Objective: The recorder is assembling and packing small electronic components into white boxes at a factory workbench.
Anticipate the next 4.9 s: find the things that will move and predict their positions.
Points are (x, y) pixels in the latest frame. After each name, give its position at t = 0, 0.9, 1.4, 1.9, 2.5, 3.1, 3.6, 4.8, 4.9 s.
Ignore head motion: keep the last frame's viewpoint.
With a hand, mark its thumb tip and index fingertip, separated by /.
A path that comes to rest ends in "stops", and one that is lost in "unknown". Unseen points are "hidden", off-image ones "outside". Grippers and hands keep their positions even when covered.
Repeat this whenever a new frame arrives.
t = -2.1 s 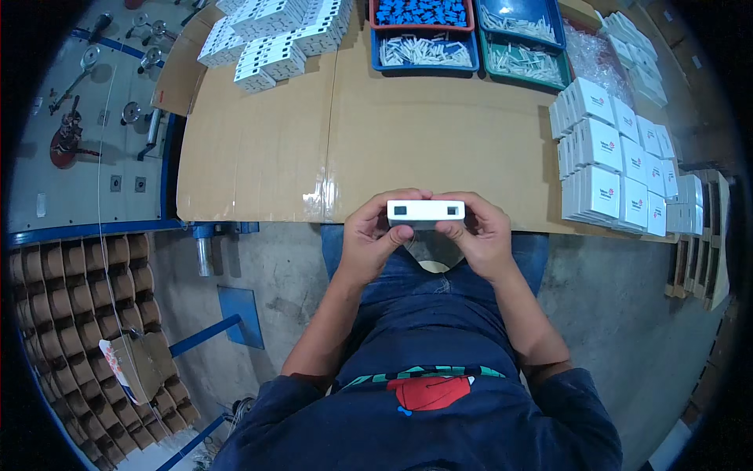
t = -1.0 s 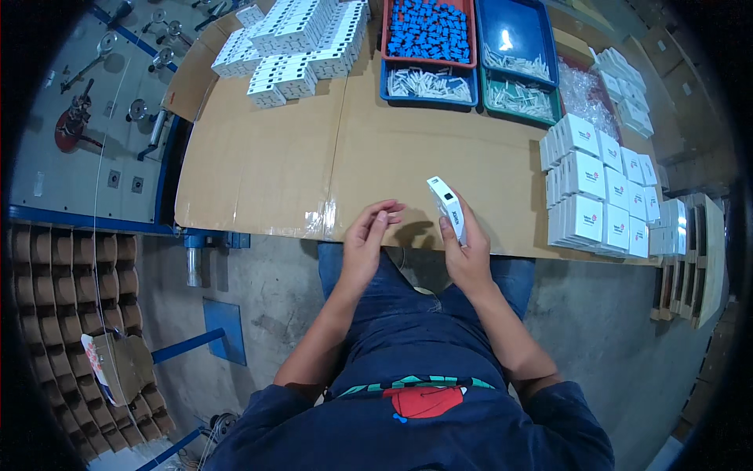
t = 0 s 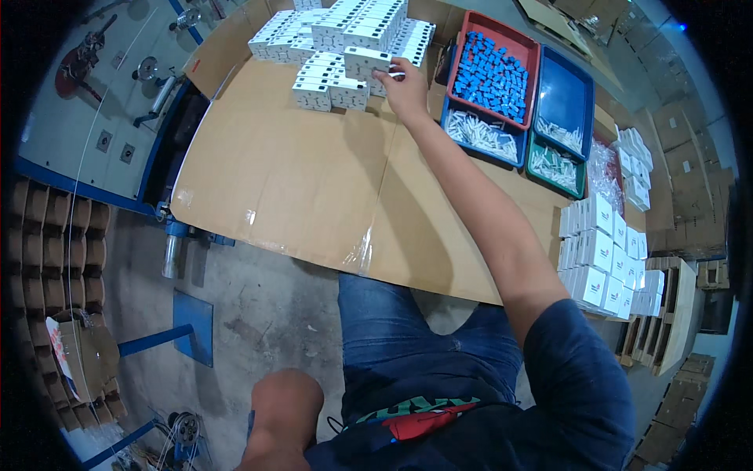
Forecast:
white plastic terminal box: (367, 62) hidden hidden hidden (354, 44) stops
beige cable spool stool: (439, 319) (439, 319) (439, 319) (439, 319) (439, 319) hidden hidden (401, 373) (409, 373)
right hand: (370, 74)/(383, 64) (325, 42)/(325, 27) (328, 41)/(326, 28) (329, 47)/(323, 30) (471, 259)/(473, 248) (486, 312)/(485, 304) (519, 324)/(516, 322) (515, 359)/(516, 347) (468, 375)/(468, 362)

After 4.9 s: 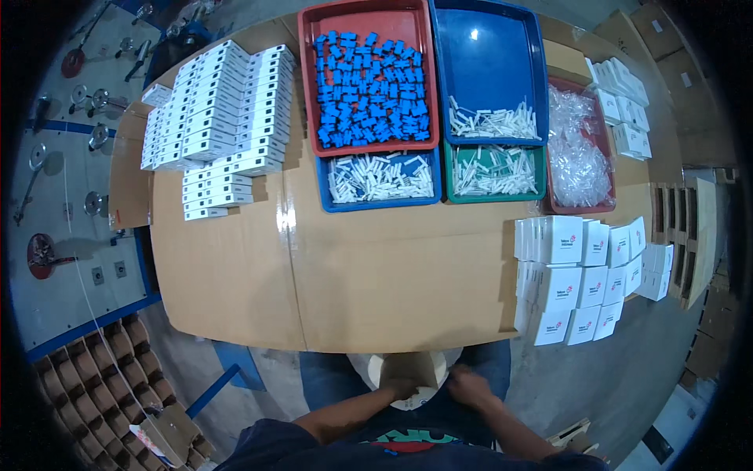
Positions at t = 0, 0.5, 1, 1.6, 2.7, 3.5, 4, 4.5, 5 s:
white plastic terminal box: (552, 326) (552, 326) (552, 326) (552, 326) (552, 326) (552, 326) (551, 317) (554, 339) (534, 340)
beige cable spool stool: (408, 377) (416, 384) (411, 362) (411, 359) (411, 364) (417, 385) stops
left hand: (418, 393)/(420, 387) (411, 378)/(407, 369) (404, 361)/(407, 357) (414, 359)/(397, 351) (411, 356)/(390, 335) (380, 353)/(361, 343) (384, 353)/(362, 345) (388, 378)/(370, 359) (427, 367)/(429, 375)
right hand: (449, 385)/(451, 370) (432, 379)/(429, 378) (430, 364)/(425, 355) (432, 359)/(430, 351) (420, 367)/(429, 358) (482, 349)/(483, 338) (528, 330)/(551, 318) (540, 352)/(561, 343) (520, 359)/(545, 347)

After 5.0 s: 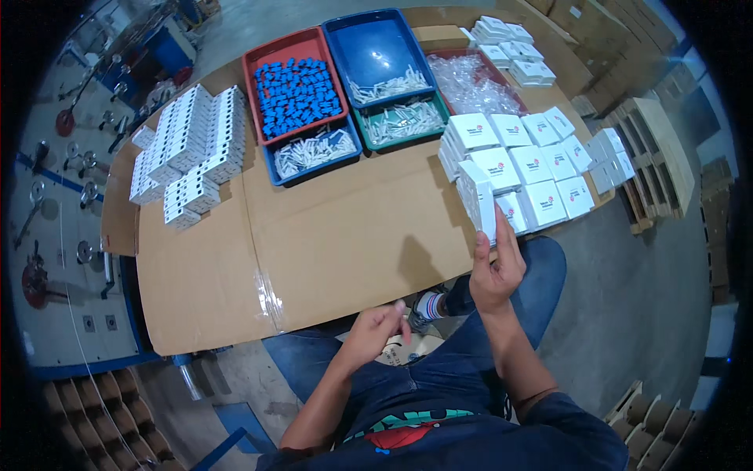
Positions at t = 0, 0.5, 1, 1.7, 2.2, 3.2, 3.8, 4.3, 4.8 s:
white plastic terminal box: (478, 200) (371, 262) (365, 274) (378, 281) (379, 284) (384, 284) (375, 287) (376, 275) (377, 275)
left hand: (400, 309)/(410, 326) (348, 245)/(380, 234) (354, 260)/(379, 250) (375, 273)/(376, 252) (380, 275)/(378, 254) (384, 278)/(385, 256) (370, 279)/(362, 255) (362, 264)/(382, 258) (367, 270)/(391, 261)
right hand: (480, 232)/(496, 204) (391, 293)/(389, 260) (367, 311)/(357, 250) (379, 324)/(366, 261) (382, 327)/(366, 264) (393, 319)/(372, 264) (385, 296)/(372, 241) (374, 297)/(366, 253) (380, 300)/(367, 260)

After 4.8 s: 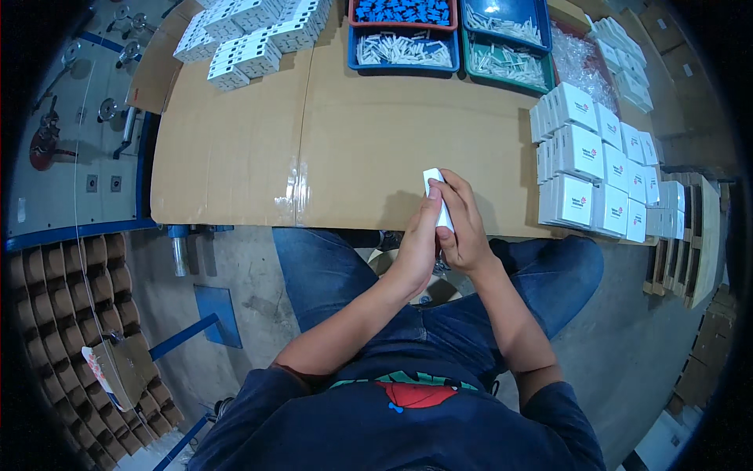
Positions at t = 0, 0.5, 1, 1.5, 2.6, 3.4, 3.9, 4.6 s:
white plastic terminal box: (439, 200) (435, 202) (431, 201) (420, 204) (433, 216) (424, 206) (424, 208) (420, 211)
left hand: (429, 190)/(453, 191) (428, 192)/(451, 194) (427, 190)/(447, 191) (411, 182)/(431, 194) (417, 198)/(445, 196) (408, 193)/(408, 168) (414, 195)/(435, 198) (408, 203)/(429, 197)
right hand: (435, 227)/(434, 179) (438, 225)/(433, 184) (439, 218)/(431, 185) (426, 227)/(435, 163) (432, 251)/(426, 188) (418, 229)/(422, 172) (414, 233)/(416, 187) (425, 228)/(416, 194)

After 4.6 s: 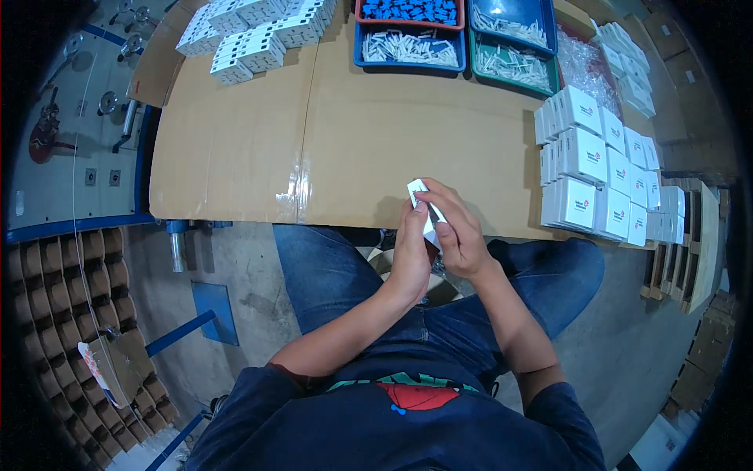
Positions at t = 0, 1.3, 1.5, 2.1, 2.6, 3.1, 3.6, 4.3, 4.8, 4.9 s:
white plastic terminal box: (425, 210) (420, 223) (421, 223) (426, 224) (424, 221) (432, 209) (442, 207) stops
left hand: (413, 201)/(434, 196) (382, 180)/(437, 191) (386, 179)/(439, 190) (392, 181)/(441, 191) (391, 180)/(437, 189) (410, 186)/(431, 179) (423, 188)/(454, 199) (430, 186)/(456, 194) stops
right hand: (430, 227)/(421, 192) (408, 252)/(411, 193) (410, 254)/(413, 193) (416, 251)/(420, 192) (417, 246)/(415, 190) (428, 221)/(428, 175) (436, 221)/(432, 176) (439, 214)/(435, 177) (445, 210)/(436, 177) (444, 211)/(436, 177)

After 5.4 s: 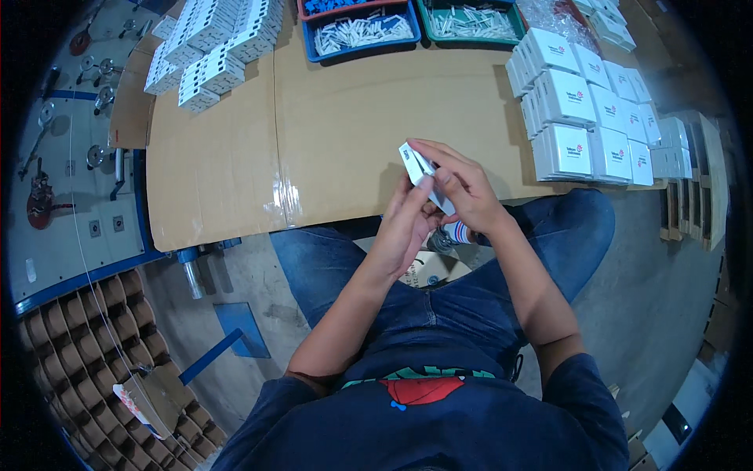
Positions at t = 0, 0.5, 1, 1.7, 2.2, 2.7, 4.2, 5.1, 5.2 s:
white plastic terminal box: (425, 177) (403, 175) (403, 175) (405, 173) (405, 173) (406, 173) (410, 173) (422, 173) (424, 174)
left hand: (407, 169)/(436, 164) (372, 162)/(412, 154) (397, 169)/(386, 145) (405, 169)/(386, 141) (405, 171)/(386, 141) (407, 170)/(385, 140) (415, 175)/(384, 139) (451, 200)/(394, 145) (454, 203)/(398, 146)
right hand: (428, 178)/(415, 145) (424, 212)/(410, 159) (429, 204)/(415, 159) (435, 192)/(418, 161) (438, 188)/(420, 161) (437, 182)/(420, 153) (452, 188)/(425, 157) (425, 192)/(415, 145) (425, 198)/(412, 147)

